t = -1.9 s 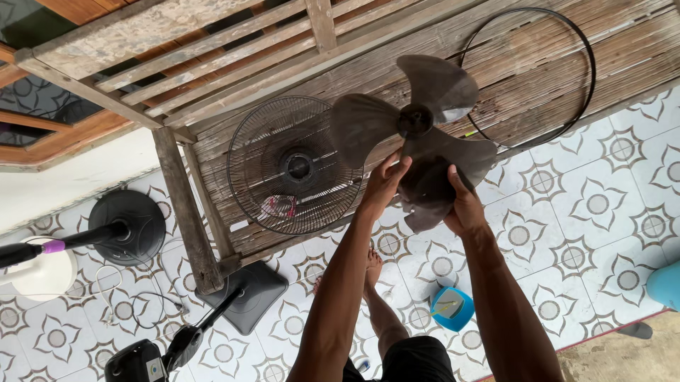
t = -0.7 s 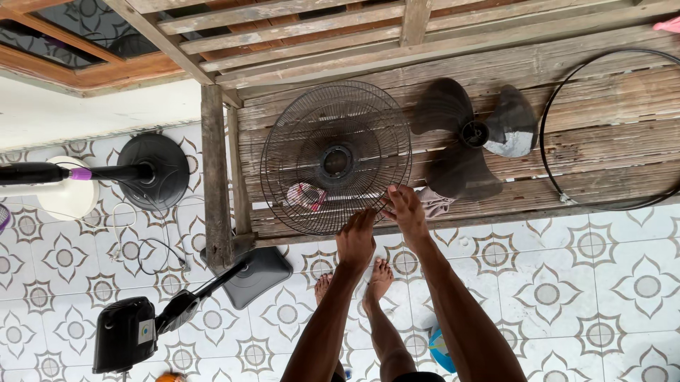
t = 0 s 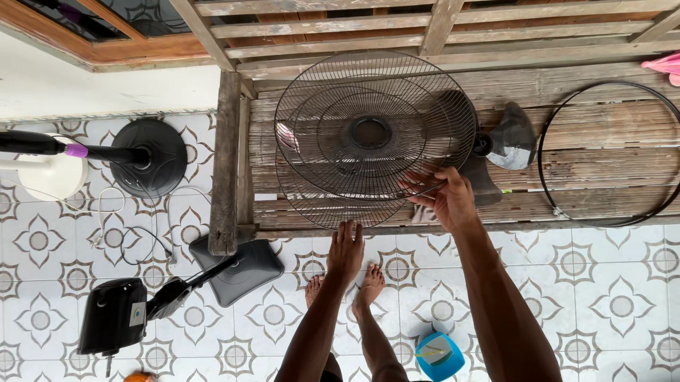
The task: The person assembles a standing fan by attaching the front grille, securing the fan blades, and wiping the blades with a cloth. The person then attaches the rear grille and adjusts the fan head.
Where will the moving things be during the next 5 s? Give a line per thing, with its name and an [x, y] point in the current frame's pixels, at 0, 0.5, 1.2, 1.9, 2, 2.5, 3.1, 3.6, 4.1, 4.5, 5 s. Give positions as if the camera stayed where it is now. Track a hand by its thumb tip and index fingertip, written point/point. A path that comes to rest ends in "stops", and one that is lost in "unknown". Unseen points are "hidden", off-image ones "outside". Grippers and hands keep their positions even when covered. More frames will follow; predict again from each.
wire front grille with solid hub: [370, 133] [424, 137] [365, 147] [346, 166] stops
wire rear grille with perforated hub: [345, 166] [350, 157] [345, 211] [315, 261] [311, 266] [333, 338] [440, 354] [437, 372] [383, 370] [384, 364] [402, 317]
left hand: [362, 245]/[357, 223] [353, 227]/[358, 207] [346, 282]/[348, 273] [309, 299]/[311, 295] [306, 293]/[308, 293] [317, 313]/[319, 283] [302, 247]/[344, 259] [278, 239]/[310, 245] [306, 268]/[339, 273] [325, 295]/[333, 266] [351, 301]/[356, 288]
right hand: [443, 168]/[421, 170] [491, 187]/[469, 185] [406, 176]/[401, 180] [323, 258]/[330, 238] [304, 296]/[314, 273] [385, 342]/[387, 346] outside outside outside outside [464, 341]/[462, 336]

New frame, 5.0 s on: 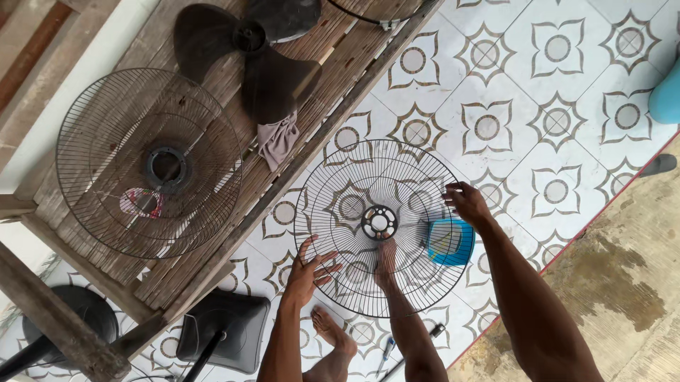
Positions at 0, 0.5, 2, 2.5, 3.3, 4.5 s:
wire rear grille with perforated hub: [379, 222] [359, 203] [371, 225] [318, 316] outside outside
small white plastic lock nut: hidden [405, 138] [486, 158] [517, 283] hidden outside
left hand: [318, 254]/[316, 238] [311, 225]/[309, 212] [280, 229]/[284, 214] [194, 329]/[195, 296] outside outside
right hand: [452, 188]/[451, 184] [400, 140]/[401, 132] [455, 157]/[459, 159] [466, 294]/[464, 268] unknown

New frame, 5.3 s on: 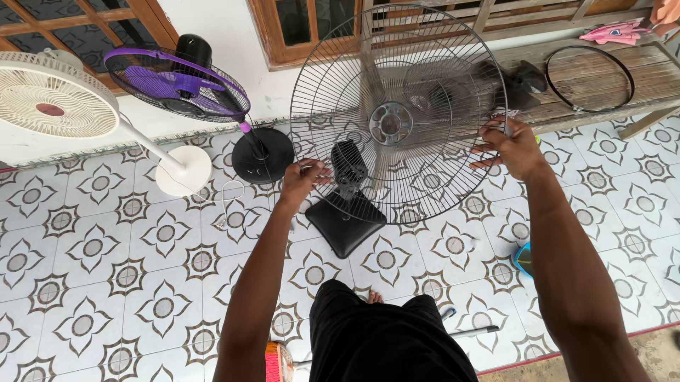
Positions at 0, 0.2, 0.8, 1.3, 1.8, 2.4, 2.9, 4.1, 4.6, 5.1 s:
wire rear grille with perforated hub: [390, 123] [390, 134] [383, 153] [381, 169] [365, 173] [360, 173] [360, 167] [357, 167] stops
small white plastic lock nut: [508, 127] [506, 131] [489, 153] [473, 139] hidden hidden hidden hidden hidden [376, 187]
left hand: [321, 163]/[323, 166] [314, 157]/[316, 158] [300, 143]/[310, 149] [308, 156]/[315, 159] [300, 192]/[302, 183] [302, 187]/[305, 185] [304, 183]/[306, 179] [309, 166]/[310, 163] [307, 167]/[310, 158] [310, 168]/[312, 158]
right hand: [485, 133]/[486, 129] [483, 138]/[483, 136] [468, 153]/[468, 154] [456, 138]/[468, 145] [427, 142]/[431, 139] [417, 150]/[423, 147] [415, 147]/[422, 144] [411, 145]/[418, 145] [419, 157]/[424, 163] [377, 178]/[376, 183]

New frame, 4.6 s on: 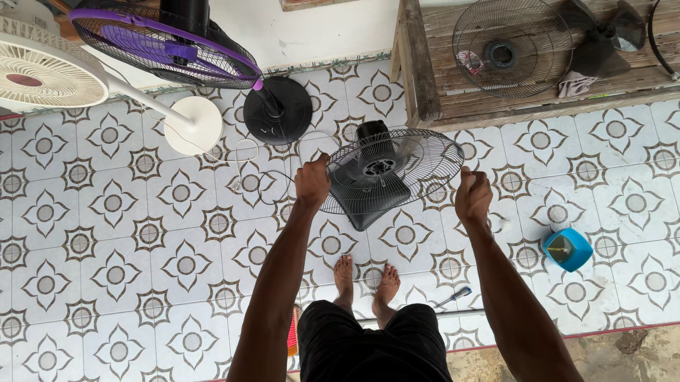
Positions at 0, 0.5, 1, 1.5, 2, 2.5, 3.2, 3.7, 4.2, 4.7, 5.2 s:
small white plastic lock nut: hidden [402, 194] [385, 185] [387, 200] [383, 180] [383, 173] stops
right hand: [463, 169]/[467, 175] [405, 185]/[402, 187] [389, 181]/[391, 184] [393, 195]/[388, 198] [385, 172]/[382, 176] [376, 170]/[388, 176] [392, 166]/[381, 177] [394, 172]/[384, 178] [392, 174]/[376, 184] [389, 175]/[380, 181] [366, 193]/[395, 185]

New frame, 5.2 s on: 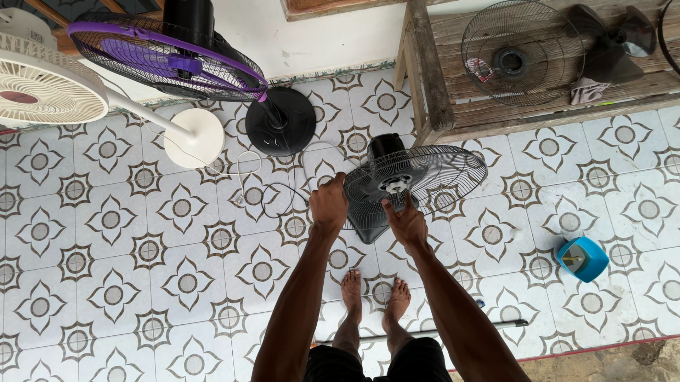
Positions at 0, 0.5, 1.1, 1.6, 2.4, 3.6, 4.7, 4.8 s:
right hand: [383, 206]/[411, 197] [383, 201]/[403, 184] [387, 184]/[403, 180] [410, 182]/[392, 190] [398, 183]/[406, 191] [386, 192]/[402, 183] [413, 178]/[396, 189] [409, 176]/[391, 179]

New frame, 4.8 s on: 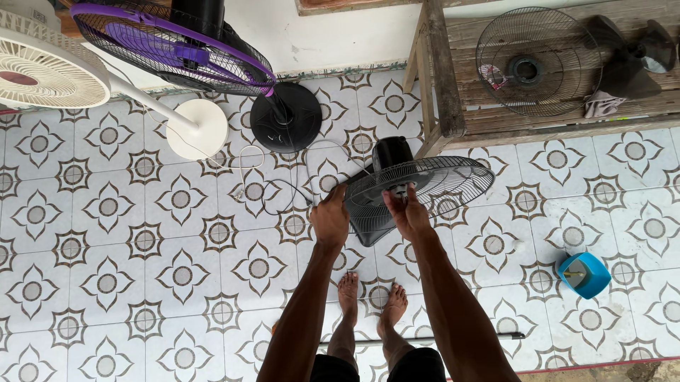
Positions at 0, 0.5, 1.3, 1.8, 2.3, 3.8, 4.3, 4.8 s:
right hand: [414, 183]/[395, 184] [393, 192]/[409, 186] [394, 198]/[412, 192] [390, 194]/[407, 186] [389, 192]/[407, 186] [394, 186]/[401, 187] [407, 185]/[405, 184] [400, 186]/[408, 187]

